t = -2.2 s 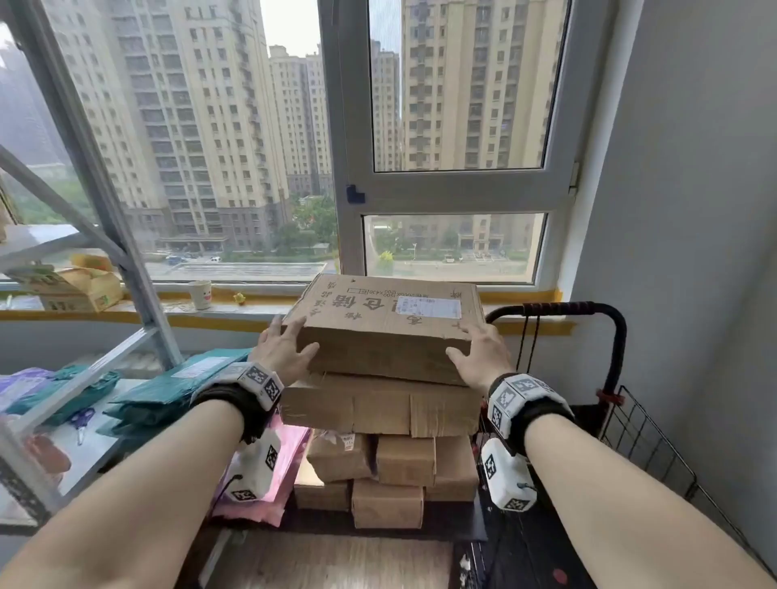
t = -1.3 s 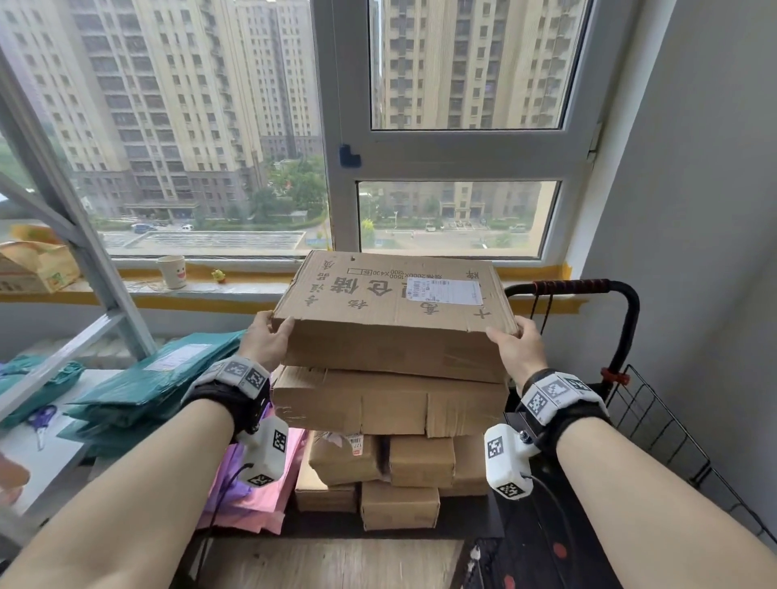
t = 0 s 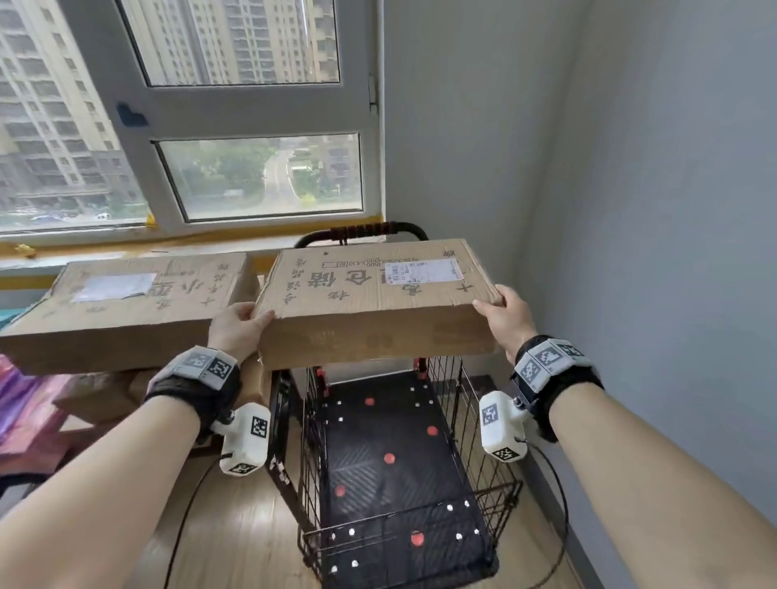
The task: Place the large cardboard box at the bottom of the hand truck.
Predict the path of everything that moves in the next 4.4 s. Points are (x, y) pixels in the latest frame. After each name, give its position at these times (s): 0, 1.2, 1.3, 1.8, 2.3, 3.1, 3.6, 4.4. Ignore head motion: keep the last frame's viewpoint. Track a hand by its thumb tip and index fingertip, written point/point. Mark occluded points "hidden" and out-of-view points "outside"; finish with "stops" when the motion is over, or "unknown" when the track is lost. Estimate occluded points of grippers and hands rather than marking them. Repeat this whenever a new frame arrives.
large flat cardboard box with white label: (376, 298) (384, 340) (384, 338) (386, 355) (384, 385) (388, 415) (386, 408) (379, 401)
left hand: (273, 309)/(257, 305) (323, 344)/(308, 345) (326, 345)/(309, 343) (329, 366)/(315, 363) (331, 396)/(323, 396) (358, 418)/(337, 430) (364, 414)/(341, 418) (358, 424)/(340, 418)
right hand: (475, 301)/(486, 287) (447, 332)/(451, 328) (448, 333)/(453, 328) (447, 349)/(452, 346) (439, 368)/(443, 362) (419, 397)/(432, 394) (419, 410)/(433, 401) (409, 413)/(422, 401)

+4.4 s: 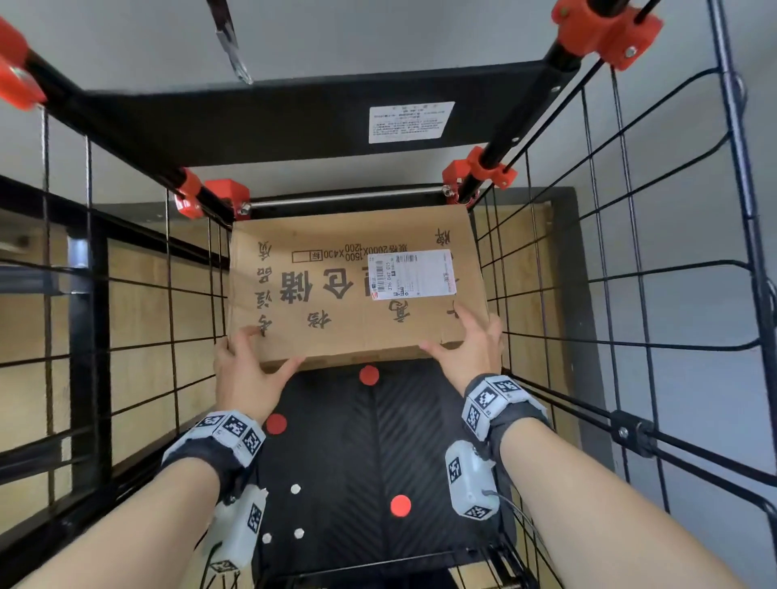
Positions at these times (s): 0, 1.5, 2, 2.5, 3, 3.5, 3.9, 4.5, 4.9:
large flat cardboard box with white label: (357, 287) (282, 462) stops
right hand: (423, 340)/(456, 303) outside unknown

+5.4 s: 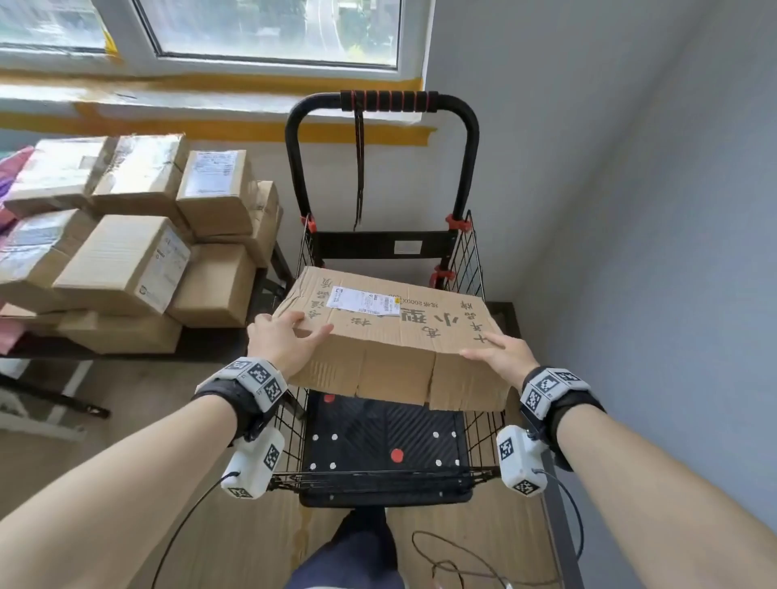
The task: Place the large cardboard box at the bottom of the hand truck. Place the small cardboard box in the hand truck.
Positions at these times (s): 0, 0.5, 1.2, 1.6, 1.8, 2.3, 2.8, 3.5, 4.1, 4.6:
large creased cardboard box with yellow-marked label: (388, 334) (389, 346) (382, 383) (383, 392) (382, 390) (384, 387) (384, 379) (373, 388) stops
left hand: (328, 323)/(302, 311) (336, 357)/(310, 339) (335, 395)/(308, 389) (341, 409)/(313, 399) (339, 408)/(317, 395) (345, 413)/(327, 397) (340, 413)/(325, 393) (353, 366)/(347, 362) (256, 335)/(258, 327) (70, 314)/(74, 294)
right hand: (464, 355)/(481, 334) (446, 379)/(465, 358) (431, 399)/(450, 382) (426, 410)/(445, 392) (422, 410)/(441, 393) (422, 410)/(438, 389) (431, 418)/(432, 391) (422, 366)/(419, 359) (331, 339)/(323, 325) (173, 311)/(177, 293)

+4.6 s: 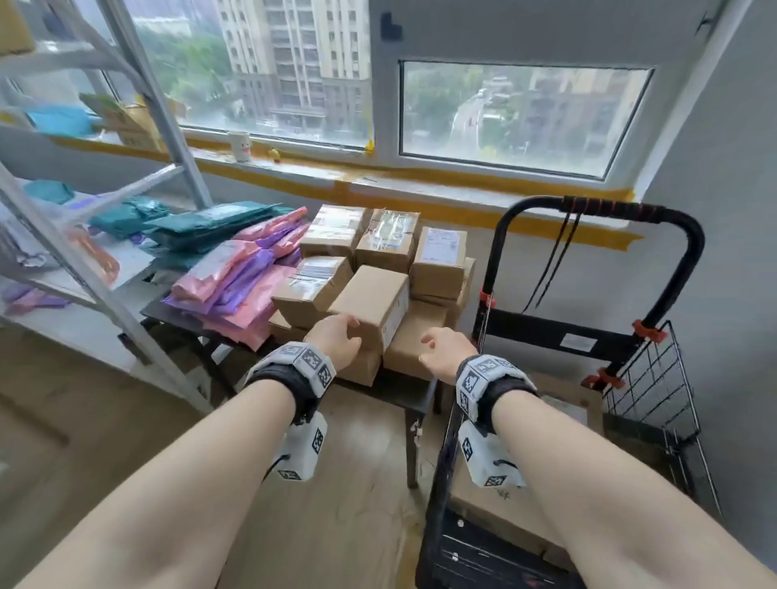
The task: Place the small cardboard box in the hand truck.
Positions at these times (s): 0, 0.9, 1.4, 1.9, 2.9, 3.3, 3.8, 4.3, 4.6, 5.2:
small cardboard box with plain top: (370, 306) (386, 311) (432, 326) (553, 390) (589, 522) (573, 561) (568, 583) outside stops
left hand: (357, 337)/(356, 322) (347, 319)/(343, 318) (392, 334)/(389, 329) (513, 383)/(515, 373) (558, 482)/(571, 484) (533, 499)/(551, 520) (541, 516)/(559, 536) (536, 505)/(557, 527) (535, 508)/(552, 523) (577, 458)/(580, 467)
right hand: (423, 354)/(420, 339) (374, 318)/(397, 312) (425, 347)/(449, 335) (545, 413)/(581, 407) (573, 508)/(604, 554) (554, 519)/outside (542, 532)/outside (546, 549)/outside (548, 557)/outside (580, 498)/(579, 506)

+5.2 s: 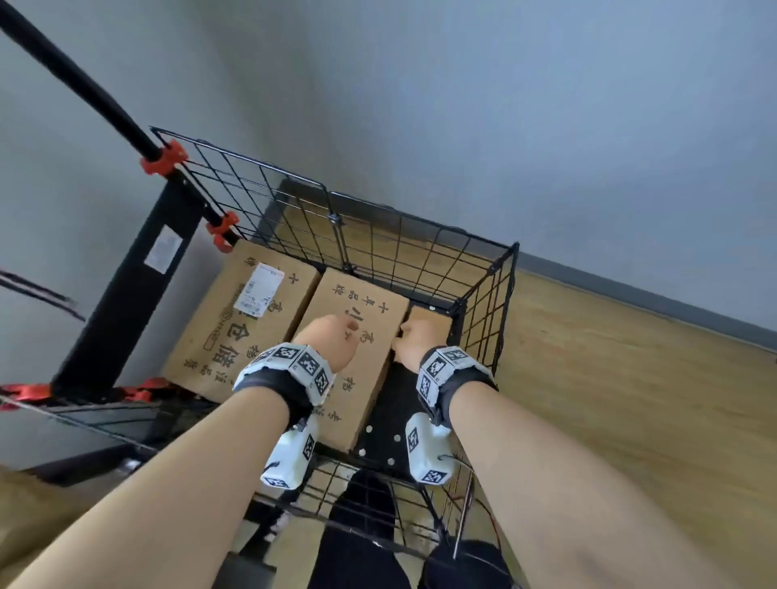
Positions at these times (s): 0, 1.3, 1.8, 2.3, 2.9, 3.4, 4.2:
small cardboard box with taped-over label: hidden outside outside outside (306, 528) (344, 294) (396, 389)
left hand: (351, 332)/(356, 326) outside outside outside outside (298, 340)/(286, 317) (343, 356)/(352, 351)
right hand: (392, 341)/(394, 341) outside outside outside outside/(351, 516) (268, 380)/(374, 285) (364, 399)/(419, 378)

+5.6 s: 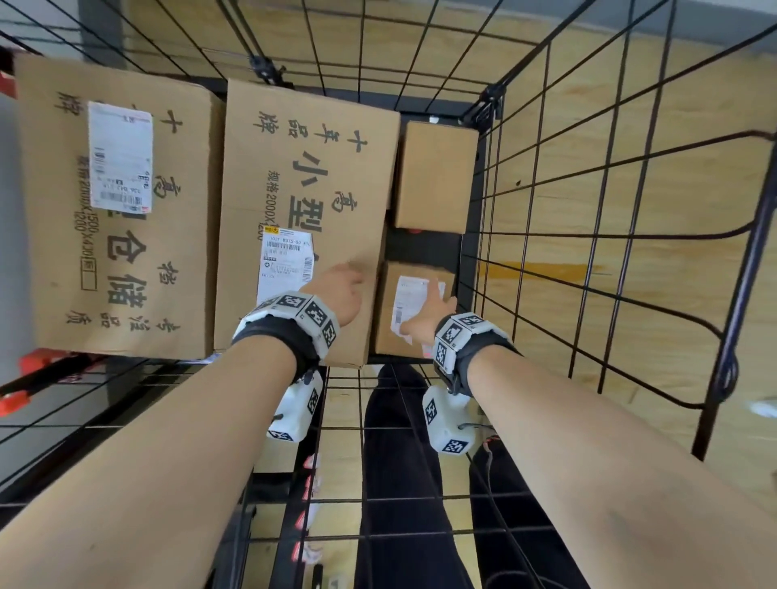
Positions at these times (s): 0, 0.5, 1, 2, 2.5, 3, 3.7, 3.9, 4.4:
small cardboard box with white shipping label: hidden hidden hidden hidden hidden hidden outside outside (27, 105)
left hand: (352, 285)/(361, 271) (309, 255)/(315, 239) unknown
right hand: (402, 326)/(435, 282) (406, 276)/(411, 261) unknown

